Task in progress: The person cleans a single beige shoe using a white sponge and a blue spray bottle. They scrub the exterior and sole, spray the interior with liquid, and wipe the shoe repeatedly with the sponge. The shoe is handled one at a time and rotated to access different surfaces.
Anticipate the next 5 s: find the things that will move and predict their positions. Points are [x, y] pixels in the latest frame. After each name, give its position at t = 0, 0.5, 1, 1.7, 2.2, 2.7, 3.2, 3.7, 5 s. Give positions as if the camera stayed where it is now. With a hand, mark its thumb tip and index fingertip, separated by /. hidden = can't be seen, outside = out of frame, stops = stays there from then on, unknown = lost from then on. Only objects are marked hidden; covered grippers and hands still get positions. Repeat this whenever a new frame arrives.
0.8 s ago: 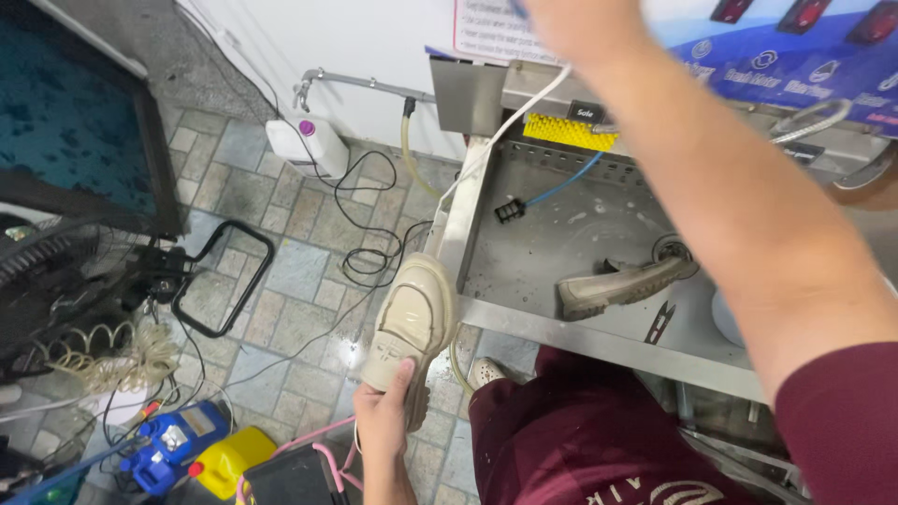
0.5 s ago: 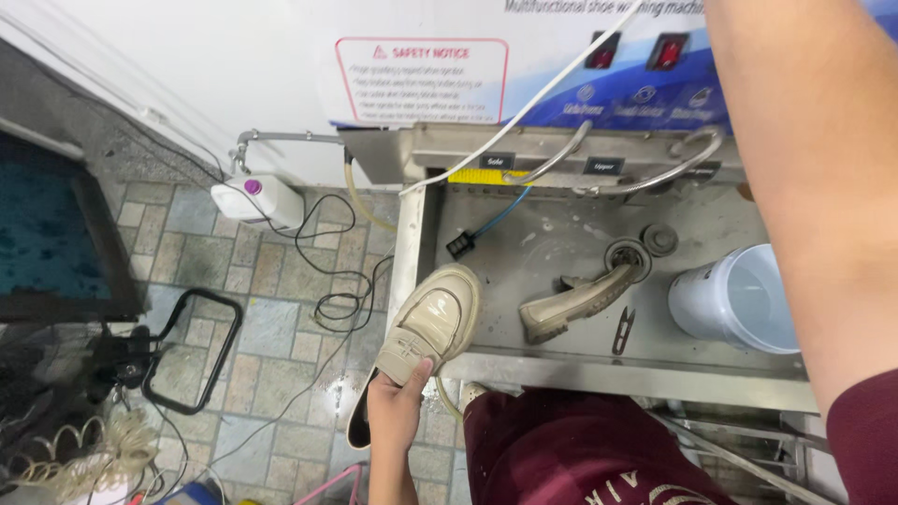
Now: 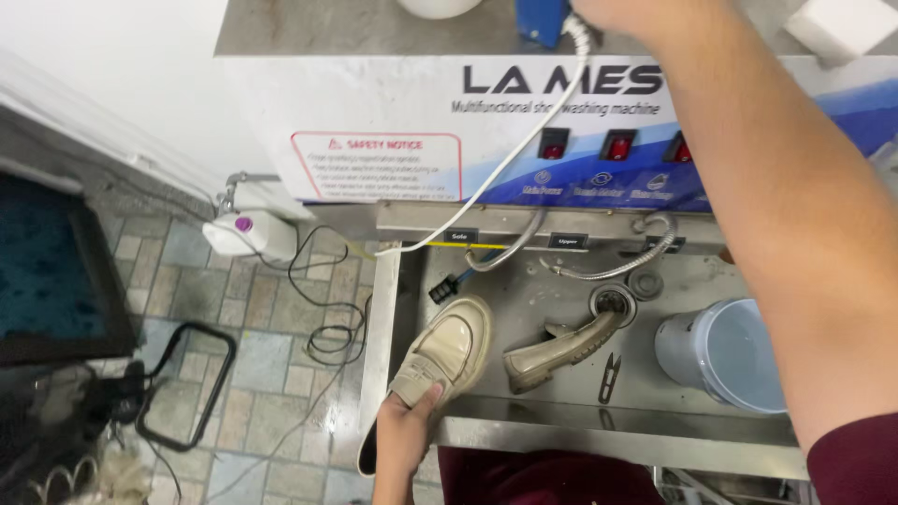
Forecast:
beige loafer shoe: [432, 372] [455, 340] [543, 332] [510, 379] [402, 426] [396, 415] [394, 407] [400, 406] [387, 408]
white sponge: [842, 28] hidden hidden [696, 332] [587, 344] [406, 376] [402, 398] [412, 380] [424, 334]
left hand: [437, 387]/[436, 377] [446, 351]/[450, 345] [538, 335]/[538, 331] [528, 402]/[507, 404] [415, 442]/[406, 440] [397, 425]/[391, 393] [398, 419]/[395, 393] [392, 409]/[393, 390] [383, 448]/[386, 435]

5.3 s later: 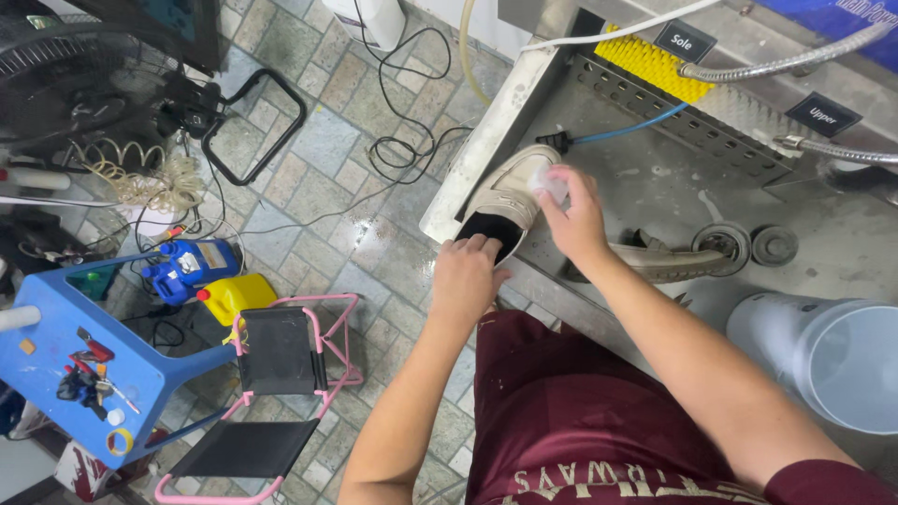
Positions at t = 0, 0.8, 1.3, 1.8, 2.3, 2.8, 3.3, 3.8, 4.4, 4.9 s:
beige loafer shoe: [505, 203] [495, 218] [492, 221] [479, 228] [491, 234] [491, 232] [490, 231] [550, 200] [615, 231] [541, 223]
white sponge: [549, 185] [497, 230] [481, 223] [492, 197] [494, 210] [478, 224] [500, 188] [565, 243] [661, 211] [514, 269]
left hand: [510, 273]/[498, 251] [461, 227]/[457, 224] [452, 209]/[455, 223] [419, 201]/[459, 218] [405, 205]/[489, 222] [401, 213]/[488, 218] [417, 212]/[488, 214] [511, 235]/[561, 185] [597, 210]/[623, 187] [510, 227]/[533, 215]
right hand: [538, 194]/[548, 175] [510, 243]/[500, 237] [500, 227]/[484, 225] [504, 213]/[490, 217] [501, 232]/[494, 221] [476, 255]/[481, 243] [500, 212]/[506, 193] [564, 271]/[556, 242] [639, 243]/[657, 216] [546, 255]/[524, 238]

